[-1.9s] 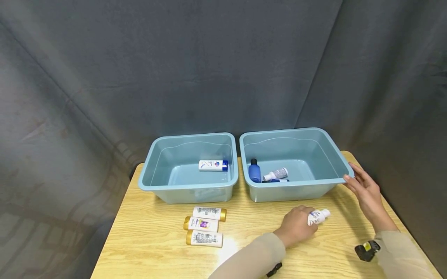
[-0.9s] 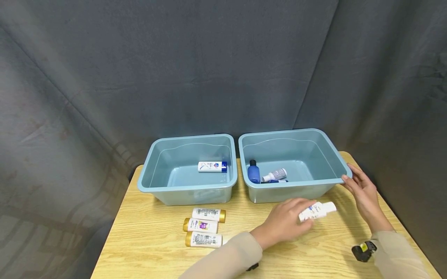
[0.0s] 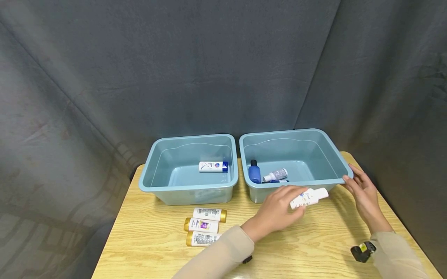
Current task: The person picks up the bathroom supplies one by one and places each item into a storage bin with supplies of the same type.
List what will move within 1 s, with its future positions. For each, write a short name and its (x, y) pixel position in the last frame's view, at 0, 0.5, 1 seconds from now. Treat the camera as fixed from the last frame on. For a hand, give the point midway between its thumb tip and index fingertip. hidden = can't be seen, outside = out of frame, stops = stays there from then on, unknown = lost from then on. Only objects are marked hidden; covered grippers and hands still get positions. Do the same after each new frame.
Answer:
small white bottle with white cap: (309, 198) (308, 189) (306, 179)
left hand: (311, 199) (310, 190) (309, 180)

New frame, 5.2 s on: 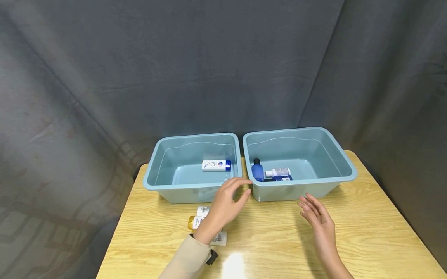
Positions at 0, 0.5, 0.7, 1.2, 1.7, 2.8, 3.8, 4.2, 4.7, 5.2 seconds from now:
white gold-capped bottle with black text: (217, 239) (217, 239) (217, 239) (217, 239) (217, 239) (217, 239) (217, 239) (217, 239) (208, 237) (207, 239)
left hand: (255, 188) (248, 193) (246, 196) (238, 203) (228, 207) (219, 213) (217, 229) (216, 235) (214, 240) (213, 243)
right hand: (310, 201) (291, 202) (285, 202) (270, 202) (255, 198) (240, 181) (238, 174) stops

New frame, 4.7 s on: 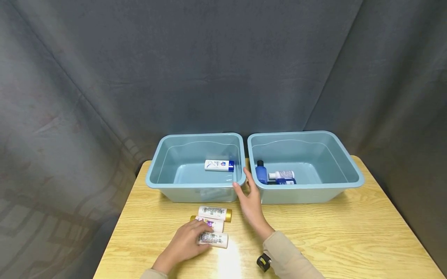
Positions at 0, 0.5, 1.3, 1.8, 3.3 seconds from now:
white gold-capped bottle with black text: (210, 239) (210, 242) (210, 241) (209, 234) (211, 196)
left hand: (215, 242) (213, 244) (214, 244) (212, 236) (214, 198)

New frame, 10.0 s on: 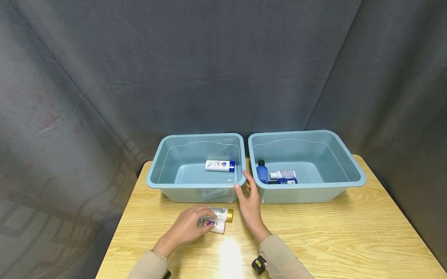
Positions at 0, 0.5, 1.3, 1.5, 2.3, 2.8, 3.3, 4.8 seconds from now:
white gold-capped bottle with purple label: (211, 226) (211, 226) (209, 225) (209, 226) (209, 226) (209, 228) (209, 228) (199, 200)
left hand: (217, 225) (215, 225) (214, 229) (214, 229) (213, 230) (213, 232) (213, 230) (202, 204)

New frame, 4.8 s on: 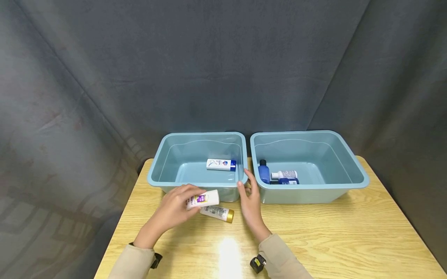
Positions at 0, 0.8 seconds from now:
white gold-capped bottle with purple label: (200, 199) (201, 181)
left hand: (203, 203) (205, 184)

